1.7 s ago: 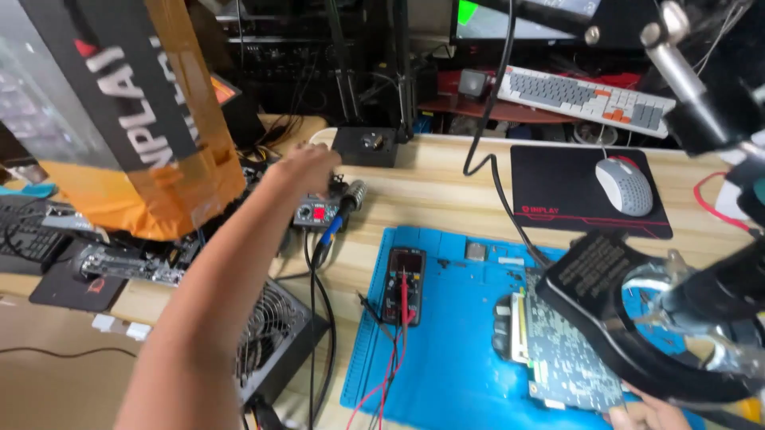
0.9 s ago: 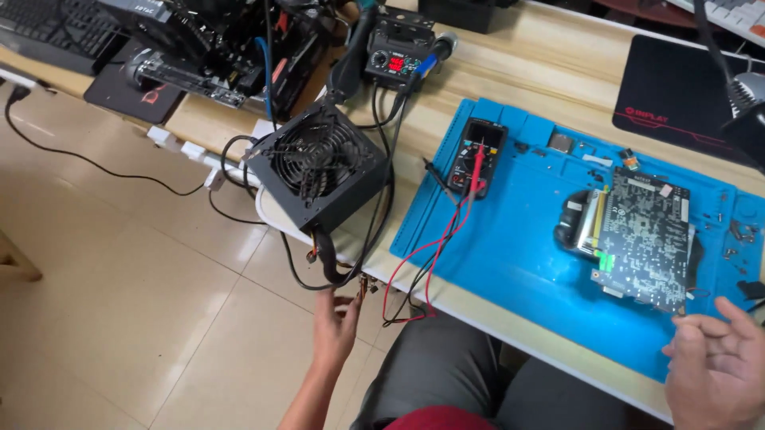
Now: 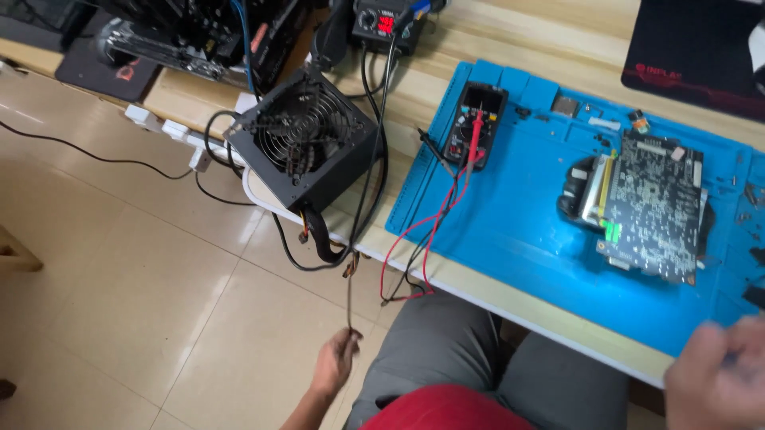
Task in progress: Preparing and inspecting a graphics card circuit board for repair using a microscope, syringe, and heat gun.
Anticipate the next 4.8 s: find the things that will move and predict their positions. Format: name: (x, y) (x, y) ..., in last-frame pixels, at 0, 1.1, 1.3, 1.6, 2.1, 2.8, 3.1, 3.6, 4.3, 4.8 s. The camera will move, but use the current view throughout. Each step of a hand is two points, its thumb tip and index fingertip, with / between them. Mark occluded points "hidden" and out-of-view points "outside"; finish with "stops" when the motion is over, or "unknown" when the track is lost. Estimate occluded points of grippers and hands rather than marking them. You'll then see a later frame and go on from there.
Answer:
black power cord with plug: (349, 313) (304, 360) (294, 364) (291, 358) (301, 287) (268, 288) (271, 280) (279, 264) hidden hidden
graphics card board with green sticker: (655, 207) (655, 207) (655, 207) (655, 207) (655, 207) (655, 207) (655, 207) (655, 207) (655, 207) (637, 238)
left hand: (357, 338)/(362, 342) (261, 307)/(272, 325) (258, 290)/(261, 272) (267, 305)/(277, 263) (255, 214)/(257, 198) (229, 198)/(234, 189) (234, 196)/(241, 186) (244, 185)/(250, 179) unknown
right hand: (692, 324)/(717, 327) (397, 403)/(393, 396) (395, 399)/(388, 391) (388, 392)/(383, 384) (369, 385)/(358, 358) (399, 377)/(391, 344) (406, 375)/(397, 342) (414, 372)/(403, 349) (679, 351)/(655, 334) (709, 294)/(729, 260)

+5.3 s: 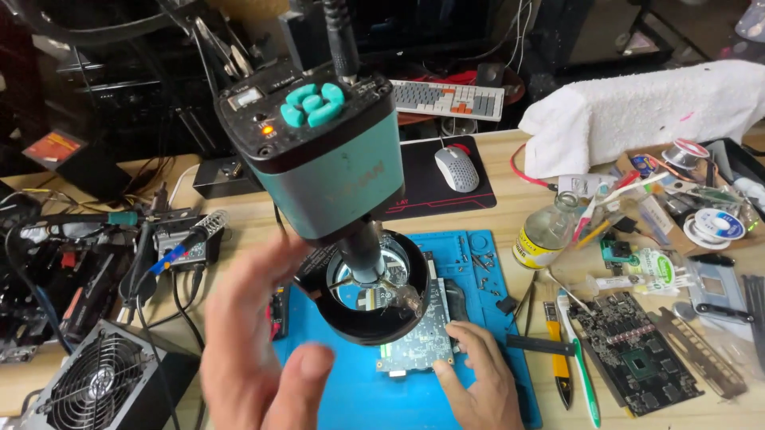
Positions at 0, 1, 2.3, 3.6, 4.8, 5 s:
teal digital microscope with ring light: (347, 215) (355, 162) (340, 175) (353, 169) (342, 178) (342, 176)
graphics card board with green sticker: (415, 332) (411, 313) stops
left hand: (314, 352)/(275, 255) (346, 139)/(324, 96) (342, 248)/(279, 160) (381, 231)/(345, 211) (362, 259)/(333, 210) (358, 245)/(340, 205)

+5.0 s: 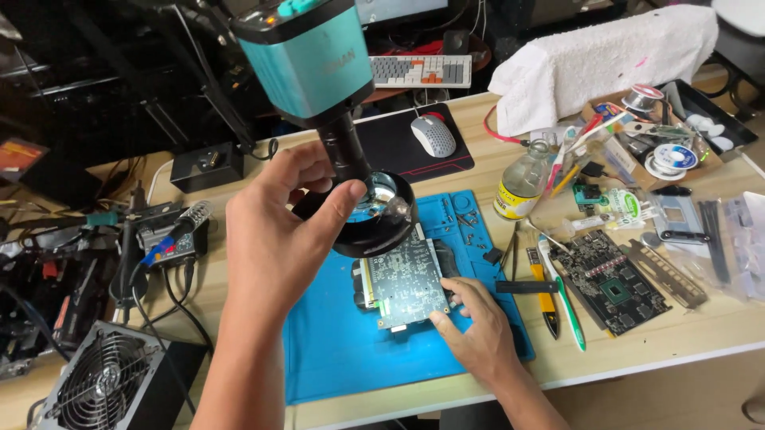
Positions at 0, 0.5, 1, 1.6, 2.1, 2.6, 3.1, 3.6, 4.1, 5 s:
left hand: (357, 186)/(334, 154) (363, 185)/(346, 167) (367, 185)/(347, 167) (346, 315)/(344, 309) (388, 313)/(365, 289) (387, 313)/(366, 287) (381, 308)/(366, 284) (372, 304)/(368, 283) stops
right hand: (436, 313)/(441, 282) (436, 312)/(441, 282) (437, 314)/(442, 283) (440, 315)/(444, 293) (437, 311)/(448, 306) (434, 311)/(444, 306) (438, 314)/(443, 301) stops

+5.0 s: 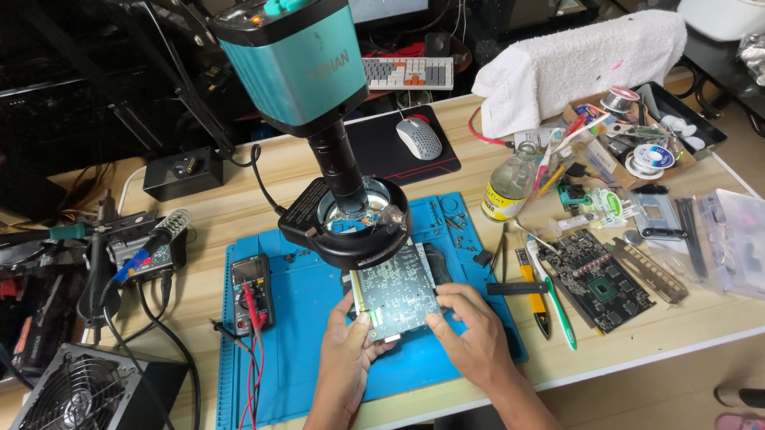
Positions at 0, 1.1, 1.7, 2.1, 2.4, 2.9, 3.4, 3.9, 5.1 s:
left hand: (364, 311)/(356, 291) (364, 311)/(356, 291) (378, 329)/(349, 303) (390, 334)/(354, 300) stops
right hand: (433, 318)/(435, 304) (433, 318)/(435, 305) (444, 313)/(441, 299) (450, 308)/(446, 308) (448, 309)/(444, 309) (445, 311)/(440, 310) stops

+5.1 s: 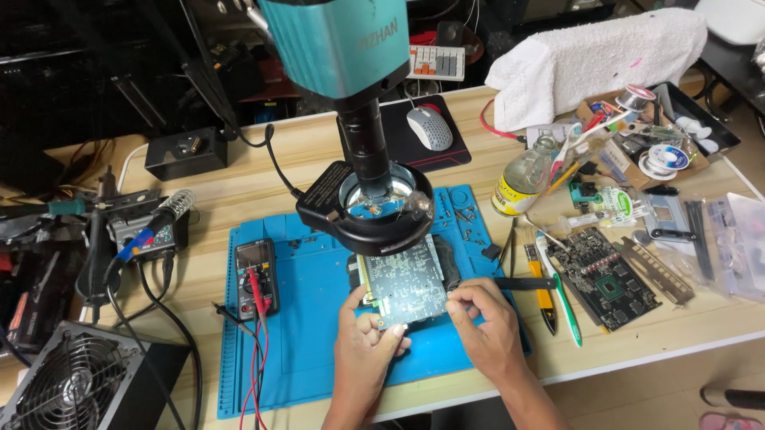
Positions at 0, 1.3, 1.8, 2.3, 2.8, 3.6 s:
left hand: (399, 323)/(365, 287) (360, 306)/(400, 293) (370, 309)/(399, 296) (372, 310)/(400, 299) (373, 309)/(403, 297) (353, 354)/(402, 350)
right hand: (451, 303)/(449, 300) (452, 305)/(450, 301) (453, 304)/(450, 302) (453, 304)/(450, 302) (454, 303)/(451, 301) (466, 297)/(461, 290)

